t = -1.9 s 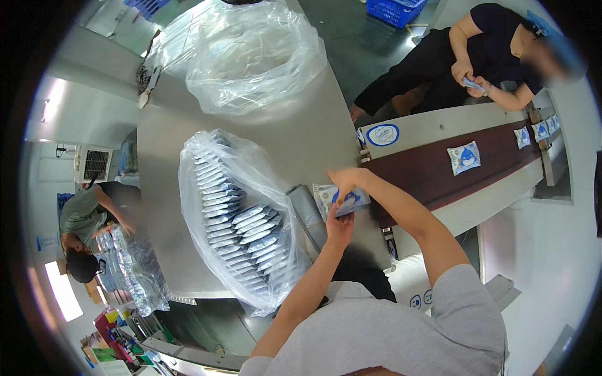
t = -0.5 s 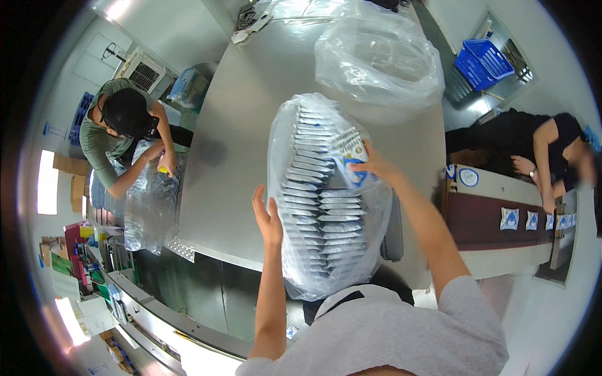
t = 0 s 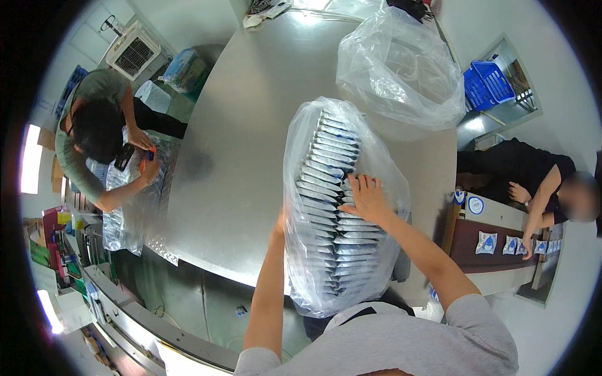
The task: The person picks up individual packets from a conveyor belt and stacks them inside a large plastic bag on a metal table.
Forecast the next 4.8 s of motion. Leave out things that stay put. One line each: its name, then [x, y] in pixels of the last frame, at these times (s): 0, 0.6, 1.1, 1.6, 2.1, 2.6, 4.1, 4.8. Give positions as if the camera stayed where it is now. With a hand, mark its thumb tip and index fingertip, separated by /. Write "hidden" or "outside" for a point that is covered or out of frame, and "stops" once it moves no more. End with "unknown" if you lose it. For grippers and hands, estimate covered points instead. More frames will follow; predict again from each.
large clear plastic bag of packets: [343, 209] [334, 214] [334, 214] [334, 214] [334, 214] [334, 214] [343, 196] [345, 196]
stack of blue and white packets: hidden [524, 251] [524, 251] [498, 245] [492, 238] [441, 241] [370, 160] [380, 164]
left hand: [289, 201]/[294, 194] [264, 219]/[256, 209] [396, 284]/[404, 275] [405, 284]/[408, 276] [410, 273]/[409, 270] [421, 244]/[420, 239] [391, 110]/[410, 103] [416, 283]/[422, 278]
right hand: [342, 209]/[352, 176] [368, 212]/[378, 195] [447, 256]/[447, 252] [482, 244]/[484, 232] [479, 243]/[479, 226] [428, 254]/[425, 226] [344, 171]/[360, 139] [472, 244]/[472, 241]

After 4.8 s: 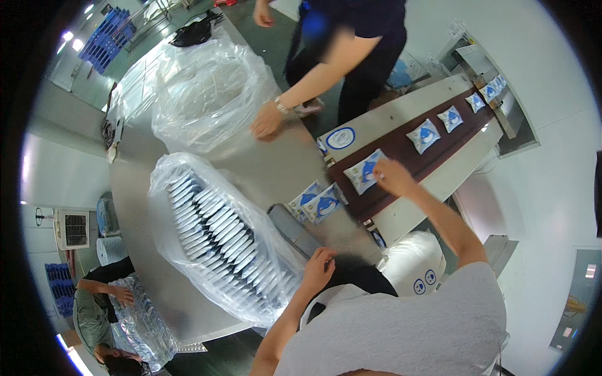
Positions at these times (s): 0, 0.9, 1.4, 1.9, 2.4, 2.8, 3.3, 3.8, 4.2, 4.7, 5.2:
large clear plastic bag of packets: [224, 240] [224, 240] [224, 240] [224, 240] [239, 231] [249, 221] [222, 223] [233, 225] [222, 242] stops
stack of blue and white packets: hidden [408, 152] [320, 212] [295, 183] [195, 203] [214, 168] [215, 175] [199, 177] stops
stack of blue and white packets: hidden hidden hidden hidden hidden hidden hidden [438, 131] [438, 131] [410, 151] [312, 207]
left hand: [332, 261]/[334, 253] [336, 238]/[339, 238] [313, 221]/[322, 215] [309, 266]/[313, 251] [181, 169]/[181, 152] [192, 143]/[194, 136] [171, 155]/[164, 134] [237, 304]/[236, 307] [207, 330]/[195, 332] [339, 250]/[332, 241] [320, 218]/[321, 216]
right hand: [378, 177]/[377, 174] [410, 159]/[405, 142] [328, 223]/[310, 195] [301, 195]/[291, 164] [201, 217]/[195, 191] [218, 175]/[202, 160] [207, 190]/[198, 167] [306, 257]/[304, 252] [359, 215]/[354, 211] [412, 154]/[405, 143] [324, 222]/[313, 196]

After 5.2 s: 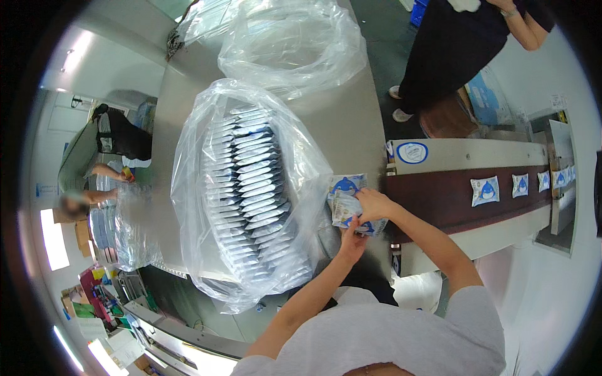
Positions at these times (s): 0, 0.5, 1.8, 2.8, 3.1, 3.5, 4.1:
large clear plastic bag of packets: [249, 193] [249, 193] [249, 216] [245, 213] stops
stack of blue and white packets: [354, 207] [346, 196] [245, 273] [247, 278] stops
stack of blue and white packets: hidden hidden hidden [499, 192] [475, 196] [382, 204] [356, 253]
left hand: [354, 217]/[356, 214] [252, 277]/[239, 264] [216, 316]/[218, 310] [350, 275]/[355, 268] [355, 241]/[358, 242] [345, 220]/[339, 208] [344, 212]/[352, 201]
right hand: [356, 222]/[357, 191] [348, 193]/[347, 158] [260, 286]/[236, 267] [474, 186]/[468, 172] [474, 196]/[471, 183] [384, 208]/[374, 192] [362, 262]/[362, 242]

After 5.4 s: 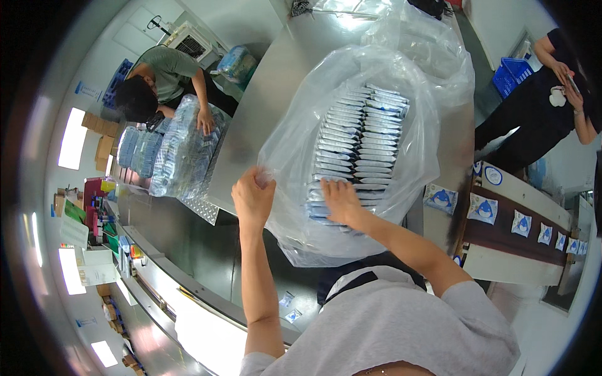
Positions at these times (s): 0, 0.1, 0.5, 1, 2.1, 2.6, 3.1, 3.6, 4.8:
stack of blue and white packets: hidden hidden hidden hidden [438, 204] [433, 165] [437, 122] [326, 178] [323, 169]
left hand: [272, 182]/[264, 175] [268, 188]/[260, 178] [371, 231]/[369, 209] [426, 258]/[432, 250] [441, 218]/[438, 214] [436, 236]/[439, 220] [281, 218]/[245, 194] [250, 237]/[243, 227] [407, 225]/[408, 193]
right hand: [330, 215]/[324, 179] [317, 221]/[312, 188] [314, 224]/[314, 196] [489, 211]/[488, 203] [442, 215]/[437, 193] [436, 180]/[445, 150] [433, 141]/[440, 108] [319, 193]/[321, 158] [486, 217]/[486, 215]

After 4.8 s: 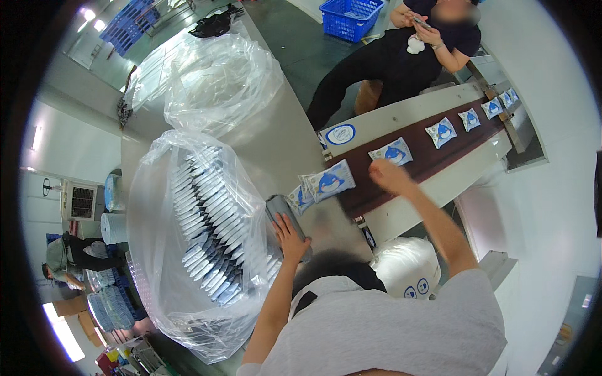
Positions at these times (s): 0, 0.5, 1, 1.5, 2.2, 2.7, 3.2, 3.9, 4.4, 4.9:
large clear plastic bag of packets: [202, 243] [202, 243] [202, 243] [202, 243] [202, 243] [204, 229] [227, 219] [209, 237] [196, 232] [196, 232]
stack of blue and white packets: [441, 133] [413, 148] [309, 199] [309, 206] [215, 263] [184, 230] [188, 236] stops
stack of blue and white packets: hidden hidden hidden hidden hidden hidden hidden [411, 139] [402, 155] [310, 202]
left hand: [308, 238]/[283, 214] [330, 234]/[321, 224] [320, 210]/[328, 212] [309, 221]/[307, 217] [257, 292]/[200, 255] [137, 248]/[137, 239] [178, 261]/[183, 254] [259, 313]/[260, 312] [311, 261]/[318, 259] [317, 212]/[322, 210]
right hand: [374, 174]/[375, 170] [414, 154]/[411, 144] [315, 205]/[306, 182] [319, 200]/[320, 181] [251, 267]/[240, 222] [204, 235]/[182, 216] [196, 224]/[192, 219] [296, 245]/[294, 240] [407, 162]/[400, 149] [325, 218]/[314, 196]

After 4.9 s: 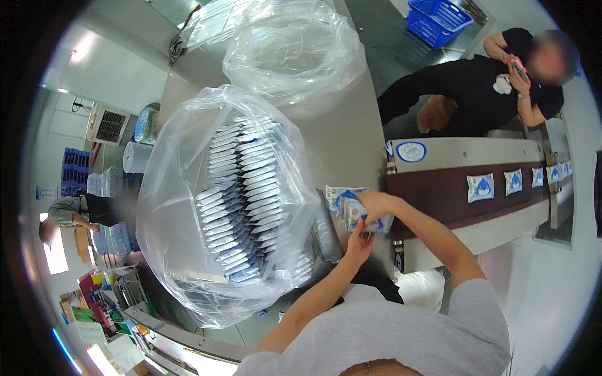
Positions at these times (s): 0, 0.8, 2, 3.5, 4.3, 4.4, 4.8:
stack of blue and white packets: [359, 211] [342, 151] [209, 176] stops
stack of blue and white packets: hidden hidden hidden [354, 205] [342, 183] [337, 182] [344, 154]
left hand: [359, 218]/[363, 216] [215, 308]/[211, 284] [210, 274]/[217, 274] [360, 221]/[361, 218] [355, 197]/[340, 178] [352, 209]/[336, 192] [246, 260]/[247, 238]
right hand: [364, 226]/[359, 200] [343, 151]/[356, 127] [267, 205]/[269, 197] [360, 208]/[363, 187] [348, 199]/[342, 166] [343, 198]/[338, 167] [342, 166]/[353, 137]

